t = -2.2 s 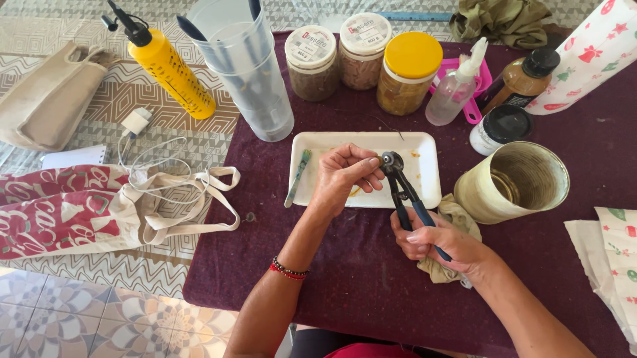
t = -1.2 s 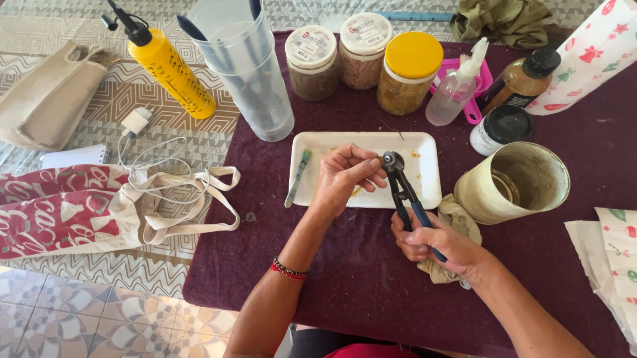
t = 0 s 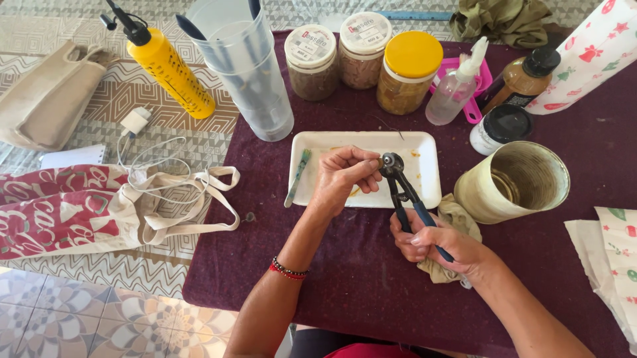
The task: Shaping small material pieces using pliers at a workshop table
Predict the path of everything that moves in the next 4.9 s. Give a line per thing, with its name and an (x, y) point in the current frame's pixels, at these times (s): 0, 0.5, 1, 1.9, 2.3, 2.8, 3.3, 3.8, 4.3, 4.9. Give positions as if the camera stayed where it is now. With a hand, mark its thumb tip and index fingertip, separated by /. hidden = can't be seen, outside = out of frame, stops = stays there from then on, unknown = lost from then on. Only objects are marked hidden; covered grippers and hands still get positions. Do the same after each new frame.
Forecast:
black nipper pliers with blue handles: (405, 193) (405, 193) (405, 193) (416, 187) (414, 188) (407, 192) (406, 193) stops
right hand: (411, 242)/(394, 226) (414, 242)/(393, 226) (412, 242)/(395, 226) (420, 232)/(398, 216) (418, 235)/(397, 219) (415, 240)/(395, 224) (413, 239)/(397, 226) (414, 243)/(390, 226) (413, 243)/(396, 229) (414, 249)/(393, 230)

